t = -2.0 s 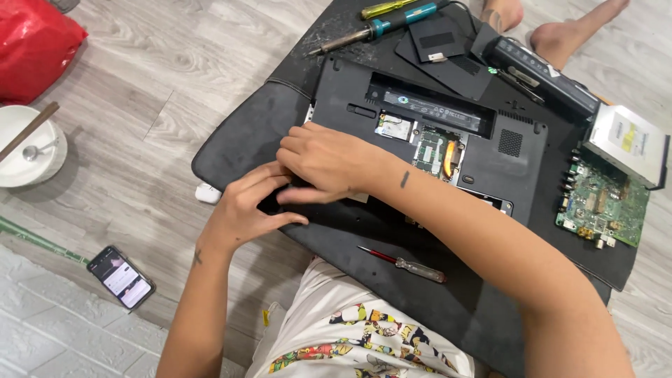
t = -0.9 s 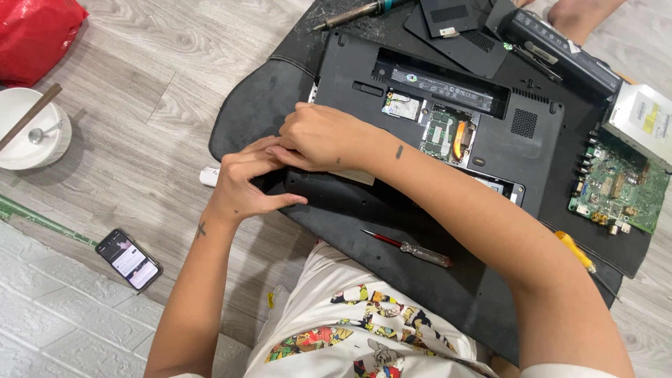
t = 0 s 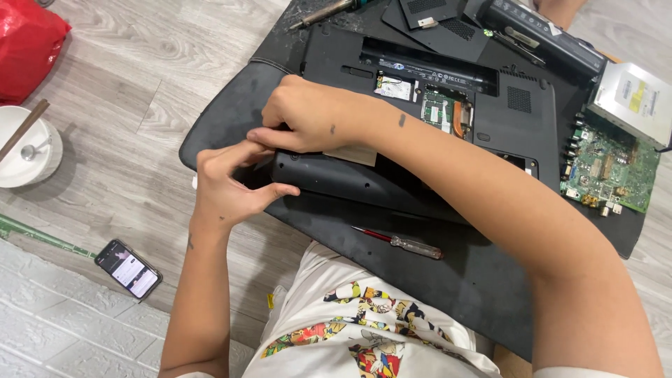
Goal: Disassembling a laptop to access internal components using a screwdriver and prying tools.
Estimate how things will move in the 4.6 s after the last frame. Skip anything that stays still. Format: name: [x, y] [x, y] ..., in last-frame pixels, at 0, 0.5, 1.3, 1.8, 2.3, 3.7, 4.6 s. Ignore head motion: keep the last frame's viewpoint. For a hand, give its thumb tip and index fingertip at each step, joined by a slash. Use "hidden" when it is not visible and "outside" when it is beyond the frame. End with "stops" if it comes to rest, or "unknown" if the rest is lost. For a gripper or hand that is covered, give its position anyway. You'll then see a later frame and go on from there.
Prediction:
black laptop: [418, 121] [442, 131] [462, 144] [465, 138] [463, 135] [463, 133] [460, 139]
red screwdriver with clear handle: [399, 243] [399, 243] [393, 251] [461, 242] [440, 235] [497, 247] [467, 261]
left hand: [299, 186]/[277, 153] [303, 178]/[271, 135] [288, 153]/[276, 95] [292, 148]/[283, 100] [298, 161]/[283, 110] [299, 155]/[282, 108] [290, 169]/[279, 126]
right hand: [254, 132]/[304, 138] [257, 107]/[283, 113] [386, 266]/[394, 231] [472, 275]/[464, 239] [447, 257]/[432, 215] [521, 296]/[492, 220] [487, 262]/[519, 241]

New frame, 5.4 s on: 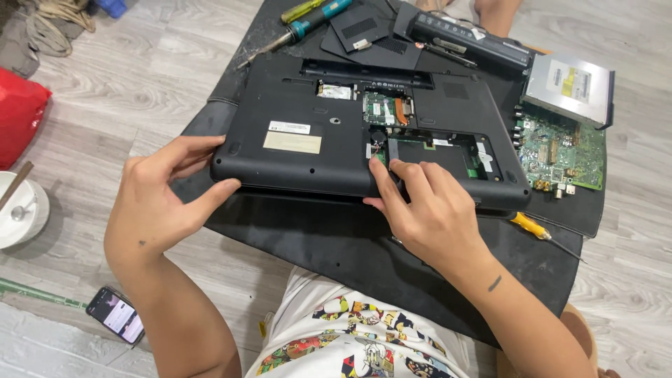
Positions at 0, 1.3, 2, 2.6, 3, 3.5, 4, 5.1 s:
black laptop: [370, 131] [407, 154] [399, 133] [383, 155] stops
black folding lap table: [394, 173] [375, 166] [392, 152] [396, 157] [406, 156] [406, 161] [405, 154] [422, 153]
left hand: [232, 191]/[219, 142] [264, 156]/[231, 160] [269, 154]/[235, 156] [201, 107]/[203, 131] [201, 115]/[193, 112] [221, 62]/[226, 94] [219, 60]/[222, 84] [221, 78]/[221, 92]
right hand: [374, 188]/[376, 158] [531, 252]/[584, 222] [533, 258]/[523, 243] [528, 268]/[524, 251] [548, 259]/[538, 241] [589, 209]/[572, 205] [581, 198]/[570, 197] [615, 196]/[597, 191]

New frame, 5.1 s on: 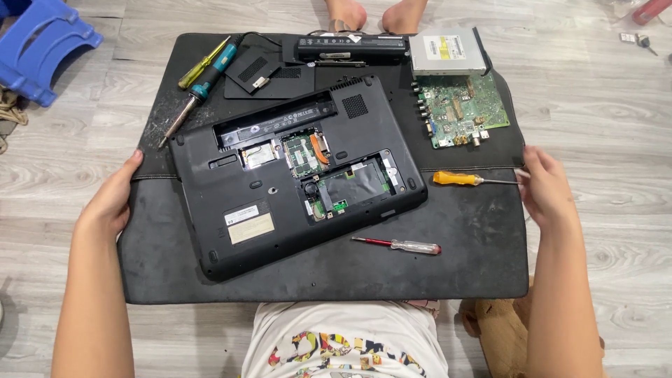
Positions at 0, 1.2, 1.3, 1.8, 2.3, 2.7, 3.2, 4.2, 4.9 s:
black laptop: [296, 175] [296, 175] [296, 175] [296, 175] [296, 175] [296, 175] [296, 175] [289, 188] [291, 184]
yellow-handled screwdriver: [471, 180] [471, 180] [471, 180] [471, 180] [480, 197] [493, 217] [442, 235] [465, 231] [447, 217]
black folding lap table: [330, 170] [324, 180] [324, 182] [313, 184] [307, 203] stops
left hand: [138, 154]/[147, 165] [155, 214]/[153, 215] [155, 216]/[155, 212] [145, 213]/[144, 210] [98, 212]/[95, 196] [271, 260]/[284, 249] [267, 285]/[274, 286] [243, 267]/[216, 218] [241, 262]/[220, 215]
right hand: [530, 150]/[517, 149] [499, 218]/[496, 207] [491, 224]/[494, 211] [486, 224]/[487, 220] [508, 193]/[507, 183] [521, 198]/[523, 195] [481, 212]/[483, 205] [516, 205]/[514, 204] [488, 213]/[488, 216]

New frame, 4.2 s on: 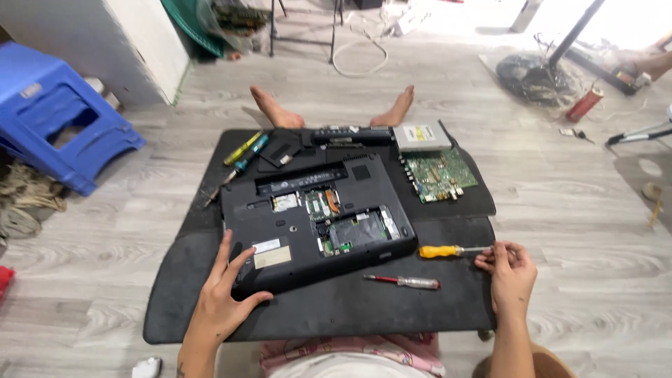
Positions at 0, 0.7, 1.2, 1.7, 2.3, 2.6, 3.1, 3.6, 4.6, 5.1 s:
yellow-handled screwdriver: [454, 251] [436, 233] [438, 228] [440, 232] [387, 223] [350, 208] [354, 222] [425, 254] [427, 225] [423, 230]
left hand: [270, 298]/[253, 251] [267, 295]/[254, 252] [259, 283]/[255, 256] [264, 284]/[251, 255] [371, 234]/[375, 211] [333, 215]/[340, 199] [338, 229]/[349, 211] [369, 264]/[384, 235] [269, 259]/[265, 238] [273, 263]/[269, 242]
right hand: [500, 244]/[498, 245] [477, 251]/[478, 254] [479, 247]/[479, 242] [463, 244]/[466, 239] [414, 215]/[417, 217] [414, 205]/[426, 186] [417, 222]/[425, 210] [459, 262]/[454, 262] [450, 238]/[450, 236] [442, 252]/[443, 245]

